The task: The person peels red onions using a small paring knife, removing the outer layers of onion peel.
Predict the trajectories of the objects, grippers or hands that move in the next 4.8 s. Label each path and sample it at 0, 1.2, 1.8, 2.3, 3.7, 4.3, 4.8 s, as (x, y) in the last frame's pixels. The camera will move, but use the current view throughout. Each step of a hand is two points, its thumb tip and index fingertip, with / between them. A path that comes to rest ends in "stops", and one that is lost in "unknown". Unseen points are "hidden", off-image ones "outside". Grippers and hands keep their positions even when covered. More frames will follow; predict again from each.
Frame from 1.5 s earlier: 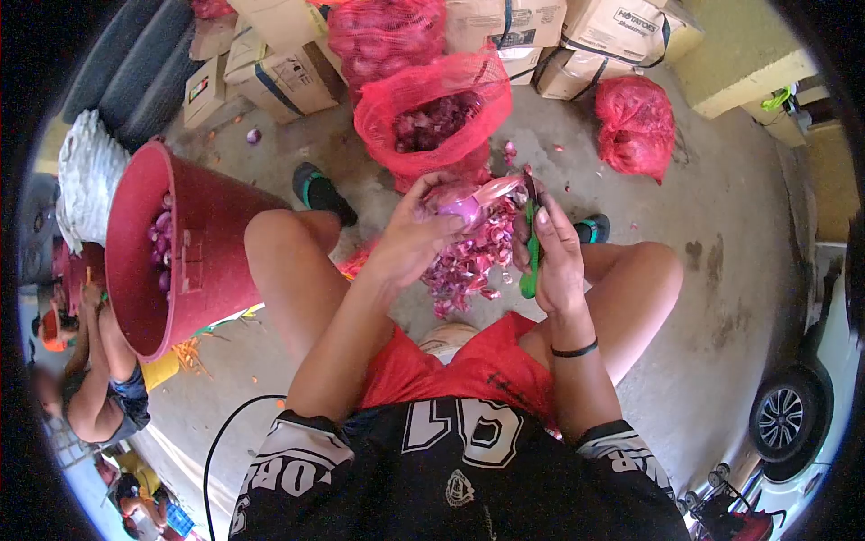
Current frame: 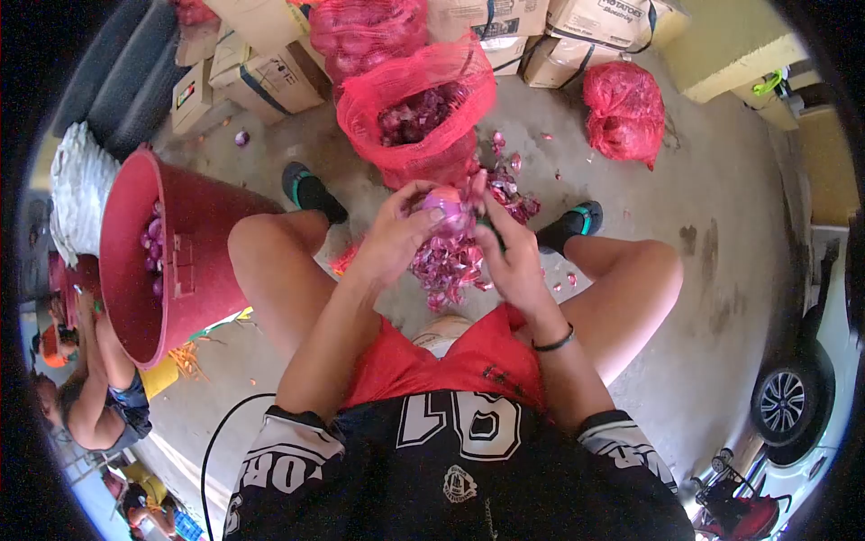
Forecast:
red onion: (446, 212) (451, 215) (451, 215) (459, 217) (437, 196) stops
green-handled knife: (492, 230) (508, 229) (504, 222) (498, 227) (474, 227) (472, 221) (471, 220)
left hand: (438, 213)/(442, 187) (444, 229)/(452, 188) (445, 223)/(452, 184) (459, 247)/(459, 188) (449, 212)/(429, 169) stops
right hand: (477, 238)/(486, 189) (505, 219)/(504, 187) (493, 230)/(496, 197) (501, 230)/(489, 201) (470, 235)/(483, 189) (466, 230)/(472, 191) (465, 229)/(471, 189)

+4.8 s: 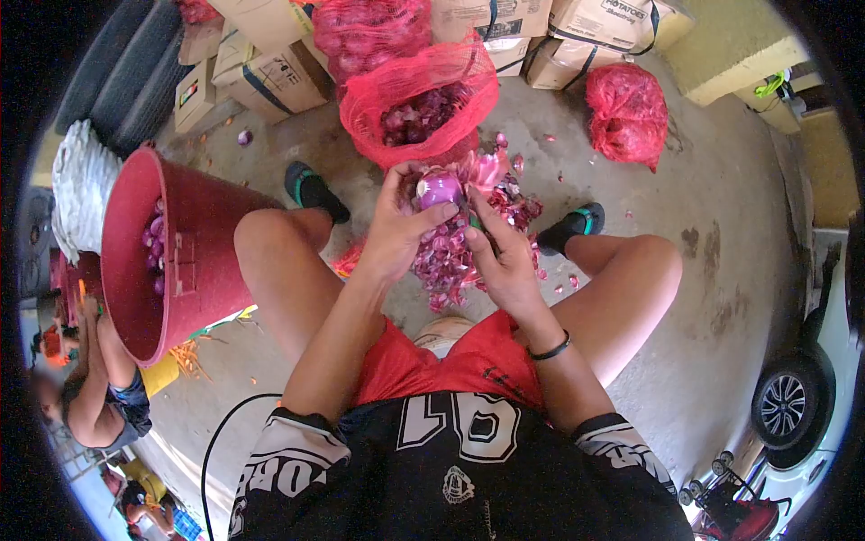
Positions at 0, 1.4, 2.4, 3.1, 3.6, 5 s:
red onion: (438, 193) (443, 197) (427, 200) (118, 193) hidden hidden
green-handled knife: (474, 220) (496, 241) (527, 233) (479, 220) (479, 232) (475, 203)
open red mesh onion sack: (420, 110) (420, 110) (420, 110) (420, 110) (427, 124) (432, 97)
left hand: (453, 209)/(427, 170) (439, 208)/(437, 166) (392, 188)/(428, 166) (136, 178)/(158, 136) (401, 125)/(399, 112) (454, 206)/(432, 158)
right hand: (468, 230)/(474, 190) (496, 216)/(494, 179) (531, 216)/(529, 184) (478, 228)/(470, 205) (474, 245)/(473, 216) (466, 216)/(476, 161)

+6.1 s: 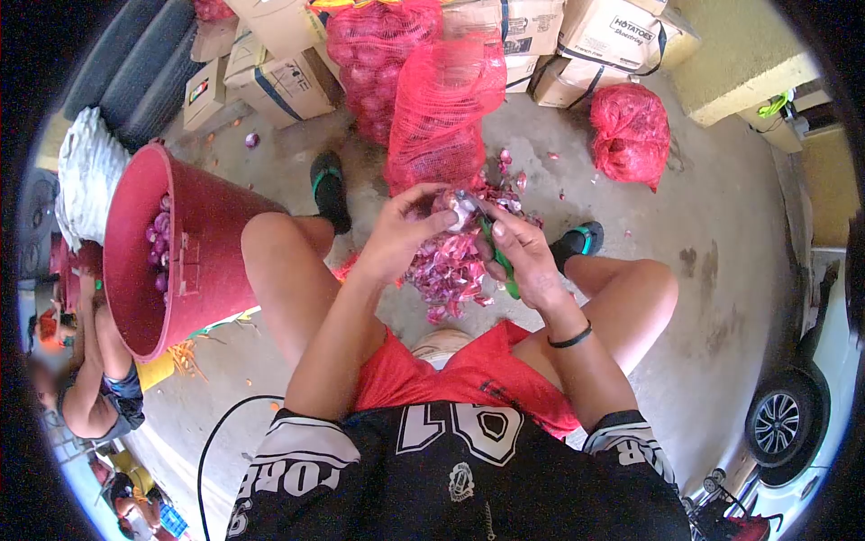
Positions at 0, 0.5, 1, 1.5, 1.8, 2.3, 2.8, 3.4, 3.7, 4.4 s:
green-handled knife: (492, 239) (490, 217) (476, 223) (504, 214) (521, 209) (477, 222) (521, 238) (532, 230) (535, 227) (490, 227)
left hand: (451, 219)/(452, 190) (441, 213)/(427, 187) (454, 215)/(432, 190) (451, 228)/(441, 188) (443, 219)/(435, 180) (450, 213)/(433, 184) (437, 210)/(440, 174) (453, 212)/(464, 188) (453, 214)/(456, 182) (459, 218)/(443, 175)
right hand: (497, 223)/(474, 201) (485, 224)/(497, 187) (473, 234)/(473, 187) (504, 214)/(491, 192) (516, 203)/(516, 174) (476, 230)/(474, 190) (524, 205)/(514, 174) (534, 195)/(522, 171) (539, 192)/(530, 170) (483, 237)/(501, 181)

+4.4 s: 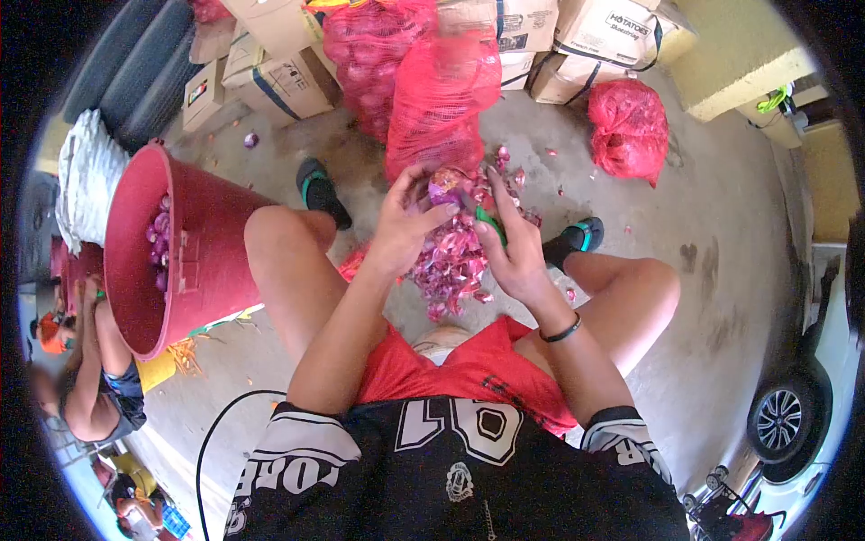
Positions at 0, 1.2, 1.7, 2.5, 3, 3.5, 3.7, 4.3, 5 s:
red onion: (446, 189) (452, 201) (454, 198) (459, 210) (457, 207) (453, 211) (455, 209) stops
green-handled knife: (485, 219) (511, 248) (500, 235) (494, 219) (499, 226) (486, 222) (506, 219) (487, 228) (509, 248)
left hand: (454, 211)/(438, 169) (456, 226)/(447, 177) (457, 220)/(446, 178) (458, 218)/(457, 185) (459, 227)/(457, 185) (458, 228)/(456, 185) (459, 227)/(456, 184) (456, 219)/(454, 184) (456, 206)/(453, 173)
right hand: (479, 229)/(496, 173) (503, 231)/(498, 200) (493, 241)/(497, 202) (495, 229)/(490, 195) (496, 236)/(508, 181) (491, 238)/(484, 199) (497, 236)/(499, 188) (486, 244)/(482, 197) (503, 224)/(483, 195)

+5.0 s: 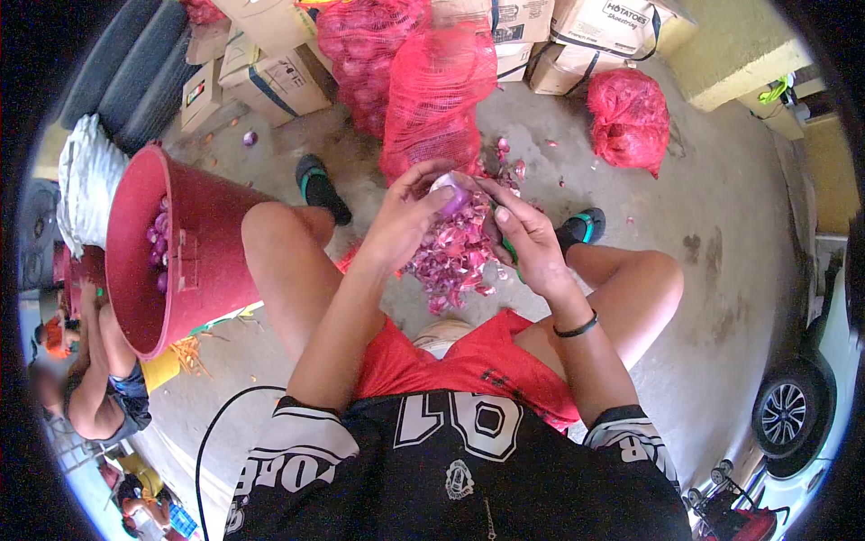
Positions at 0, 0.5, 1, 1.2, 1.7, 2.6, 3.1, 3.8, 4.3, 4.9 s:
red onion: (450, 195) (447, 187) (449, 190) (453, 202) (441, 191) (432, 192) (430, 186) (434, 189) (444, 190) (442, 194)
green-handled knife: (504, 238) (510, 222) (489, 207) (511, 218) (553, 204) (462, 201) (464, 219) (524, 216) (480, 202) (542, 200)
left hand: (451, 197)/(447, 163) (449, 202)/(438, 164) (452, 206)/(441, 165) (452, 217)/(448, 168) (437, 203)/(433, 165) (433, 189)/(422, 168) (424, 193)/(417, 163) (432, 202)/(424, 163) (440, 202)/(427, 161) (433, 200)/(433, 166)
right hand: (497, 214)/(477, 185) (510, 200)/(500, 168) (490, 203)/(479, 182) (511, 184)/(496, 166) (567, 171)/(554, 144) (467, 220)/(461, 175) (466, 229)/(468, 173) (526, 183)/(513, 153) (482, 209)/(473, 181) (542, 176)/(534, 145)

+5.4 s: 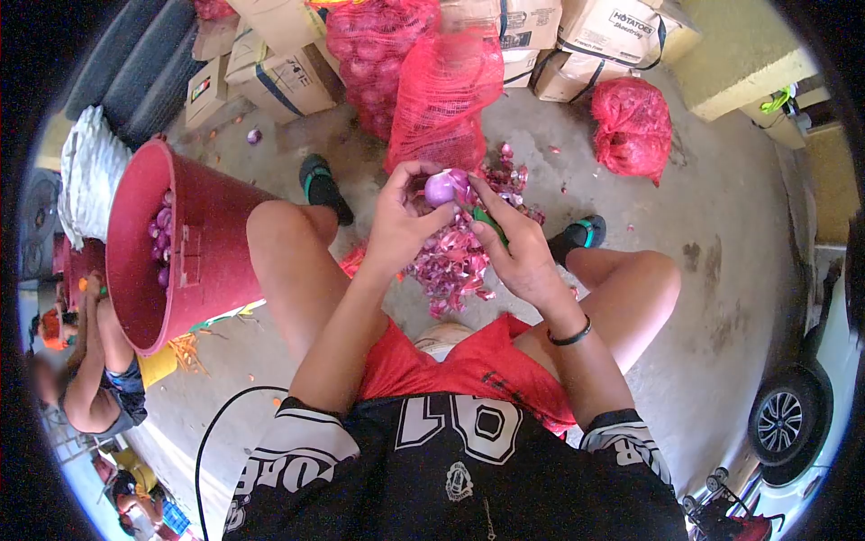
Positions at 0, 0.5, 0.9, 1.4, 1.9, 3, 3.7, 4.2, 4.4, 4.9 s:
red onion: (446, 191) (448, 192) (422, 185) (433, 193) (420, 209) (437, 191) (132, 159) hidden hidden hidden
green-handled knife: (481, 216) (493, 202) (472, 211) (464, 210) (478, 203) (495, 194) (490, 200) (546, 139) (528, 89) (512, 95)
left hand: (454, 207)/(439, 169) (451, 202)/(436, 172) (405, 178)/(421, 169) (409, 180)/(433, 174) (416, 212)/(427, 179) (441, 202)/(434, 166) (154, 139)/(167, 111) (431, 100)/(438, 87) (436, 134)/(440, 125) (401, 135)/(393, 129)
right hand: (476, 228)/(479, 178) (495, 212)/(491, 170) (470, 230)/(472, 180) (472, 227)/(461, 185) (477, 208)/(464, 182) (492, 200)/(487, 169) (491, 214)/(489, 184) (526, 142)/(537, 122) (497, 74)/(520, 62) (490, 91)/(484, 88)

